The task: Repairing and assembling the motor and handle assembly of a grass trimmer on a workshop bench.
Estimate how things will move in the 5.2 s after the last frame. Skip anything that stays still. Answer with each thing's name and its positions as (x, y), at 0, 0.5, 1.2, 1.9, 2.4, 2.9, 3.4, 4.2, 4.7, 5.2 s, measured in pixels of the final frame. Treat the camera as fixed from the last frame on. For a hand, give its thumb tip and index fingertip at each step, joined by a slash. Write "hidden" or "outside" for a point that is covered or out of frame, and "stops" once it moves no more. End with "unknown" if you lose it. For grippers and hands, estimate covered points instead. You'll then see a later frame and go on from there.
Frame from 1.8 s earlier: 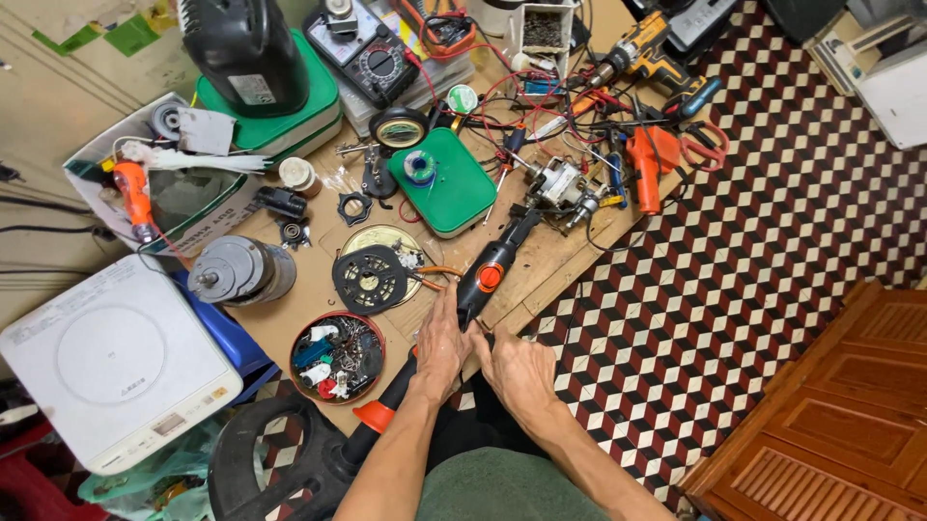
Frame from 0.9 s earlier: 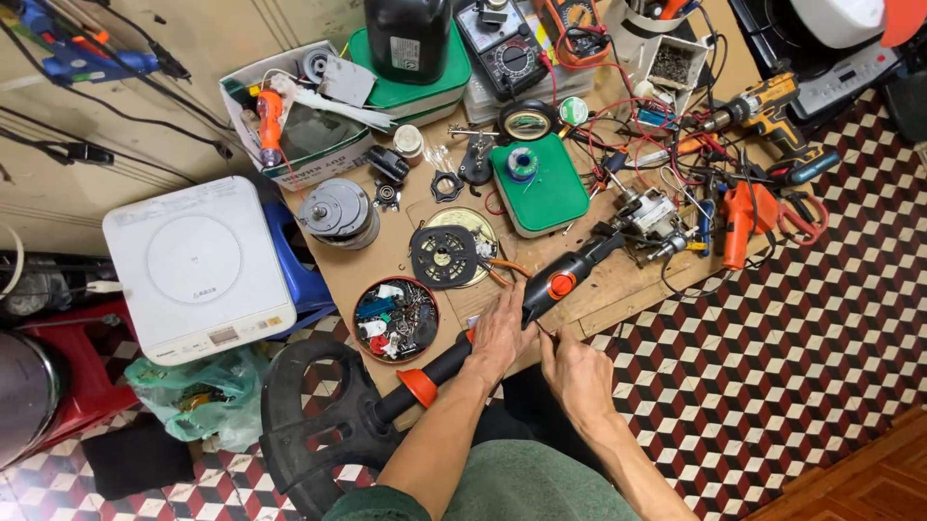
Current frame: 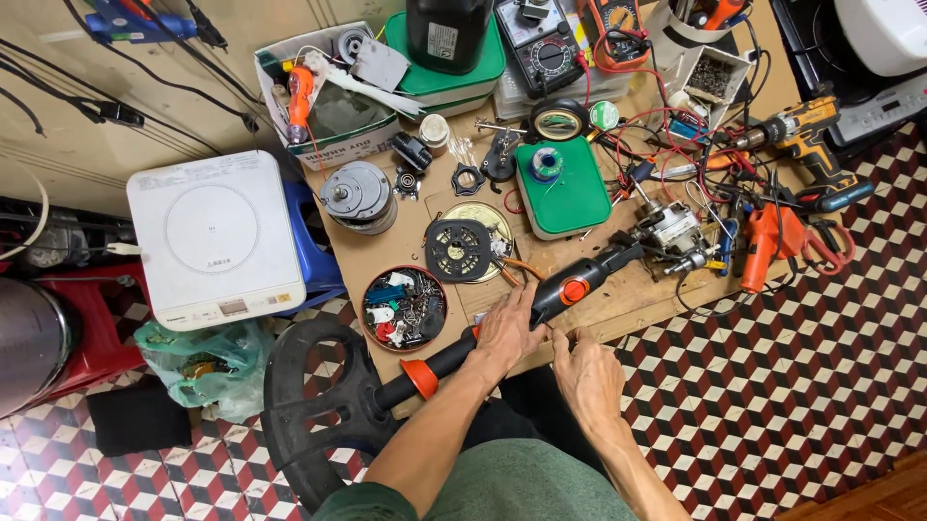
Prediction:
black-handled screwdriver: (563, 334) (572, 341) (543, 272) (522, 270) (526, 275) (545, 268) (544, 271) (542, 282) (545, 279) (572, 287)
black perforated plastic disc: (458, 250) (450, 255) (436, 205) (440, 187) stops
small clear plastic bag: hidden hidden (492, 242) (492, 242) (492, 242) (492, 242) (492, 242) (478, 231) (470, 239) (475, 244)
left hand: (544, 328)/(530, 279) (429, 248)/(409, 232) (410, 220)/(410, 222) (405, 216)/(401, 215) (444, 270)/(439, 262) (474, 270)/(469, 264) (472, 269)/(469, 266) (461, 253)/(484, 239) (473, 263)/(478, 256) (482, 271)/(485, 263)
right hand: (556, 331)/(572, 341) (564, 336)/(572, 338) (529, 268)/(530, 262) (511, 267)/(510, 257) (518, 274)/(519, 269) (535, 263)/(537, 257) (534, 266)/(534, 263) (532, 279)/(532, 269) (535, 275)/(535, 270) (558, 277)/(549, 273)

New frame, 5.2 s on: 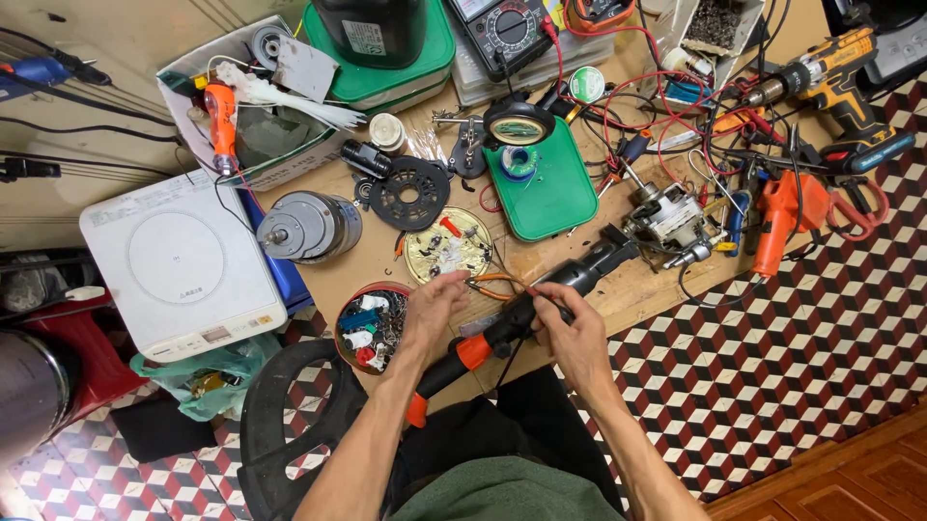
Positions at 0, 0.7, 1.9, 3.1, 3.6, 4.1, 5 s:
black and orange grass trimmer: (503, 333) (503, 333) (514, 312) stops
black-handled screwdriver: (558, 308) (612, 378) (604, 270) (613, 334) (603, 304) (599, 299) (604, 280)
left hand: (462, 286)/(466, 273) (481, 320)/(495, 321) (572, 307)/(554, 259) (567, 307)/(563, 257) (564, 309)/(560, 260) (561, 314)/(562, 258) (560, 316)/(560, 259)
right hand: (540, 300)/(532, 291) (584, 364)/(583, 347) (588, 285)/(593, 273) (607, 331)/(616, 319) (598, 303)/(603, 294) (596, 311)/(599, 287) (594, 284)/(608, 282)

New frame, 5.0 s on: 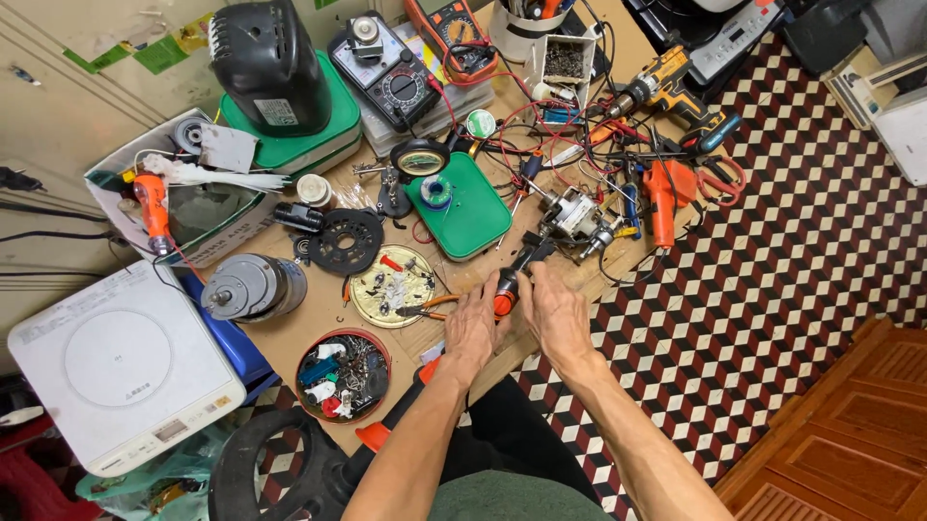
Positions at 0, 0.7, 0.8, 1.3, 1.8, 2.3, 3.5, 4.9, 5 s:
left hand: (507, 324)/(493, 273) (509, 324)/(496, 272) (509, 323)/(496, 272) (511, 323)/(497, 272) (512, 324)/(498, 274) (513, 323)/(497, 273) (513, 322)/(498, 272) (489, 350)/(465, 301) (485, 356)/(462, 306)
right hand: (521, 280)/(533, 276) (521, 285)/(534, 283) (517, 293)/(523, 281) (524, 288)/(530, 284) (526, 286)/(538, 287) (524, 286)/(543, 296) (524, 300)/(543, 283) (531, 293)/(529, 285) (530, 293)/(528, 285)

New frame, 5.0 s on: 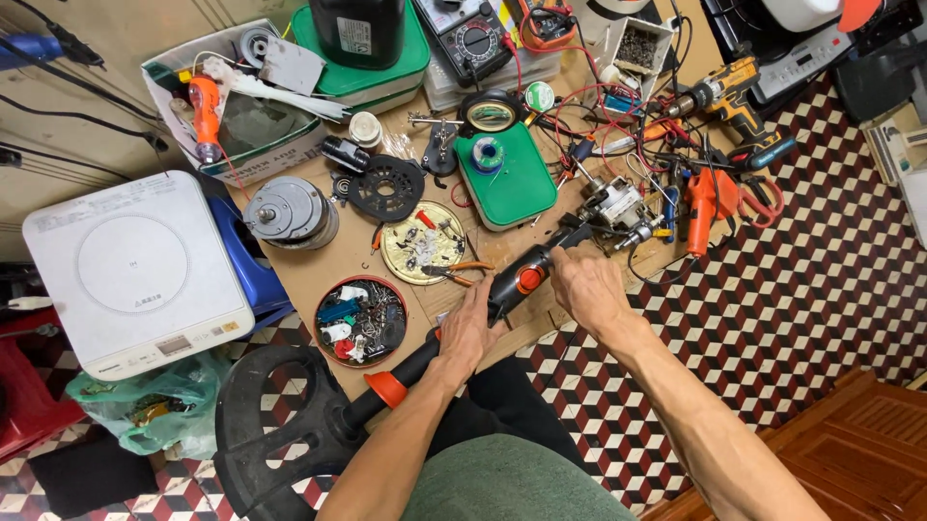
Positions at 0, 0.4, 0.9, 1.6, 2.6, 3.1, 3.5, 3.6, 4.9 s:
black-handled screwdriver: hidden (560, 256) (536, 333) (515, 328) (510, 319) (513, 325) (507, 324) (508, 323) (513, 333)
left hand: (503, 325)/(488, 272) (502, 323)/(485, 270) (499, 318)/(482, 269) (499, 320)/(481, 271) (493, 339)/(469, 282) (465, 340)/(447, 305) (484, 337)/(463, 296) (486, 337)/(469, 295) (485, 299)/(469, 277)
right hand: (562, 269)/(561, 261) (556, 260)/(566, 263) (534, 335)/(539, 332) (512, 336)/(515, 319) (525, 349)/(508, 328) (507, 336)/(518, 316) (512, 345)/(515, 342) (512, 341)/(516, 340) (508, 333)/(520, 332)

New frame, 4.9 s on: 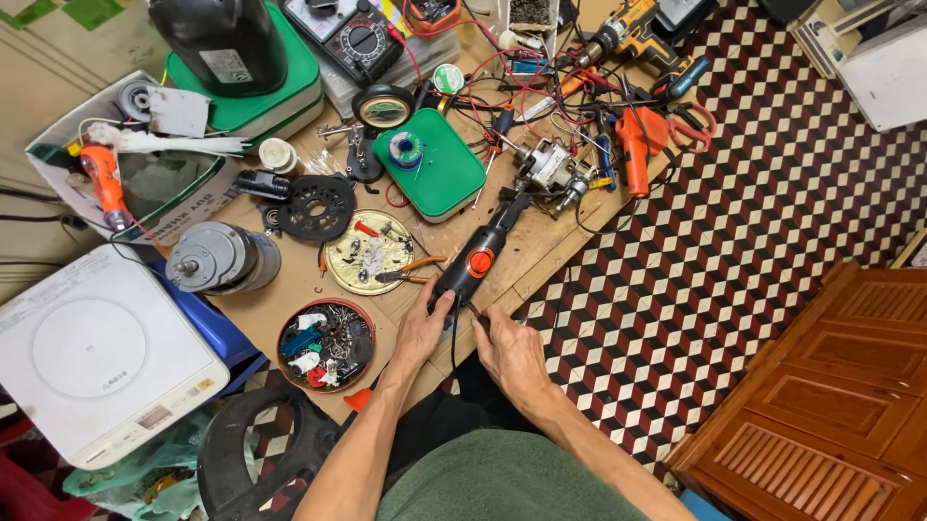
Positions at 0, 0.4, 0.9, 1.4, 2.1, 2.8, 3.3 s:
small clear plastic bag: (371, 255) (371, 255) (371, 255) (371, 255) (371, 255) (366, 245) (345, 250)
left hand: (451, 294)/(433, 275) (450, 291)/(432, 274) (451, 292)/(433, 275) (452, 294)/(435, 276) (391, 267)/(388, 254) (389, 261)/(381, 246) (349, 263)/(339, 247)

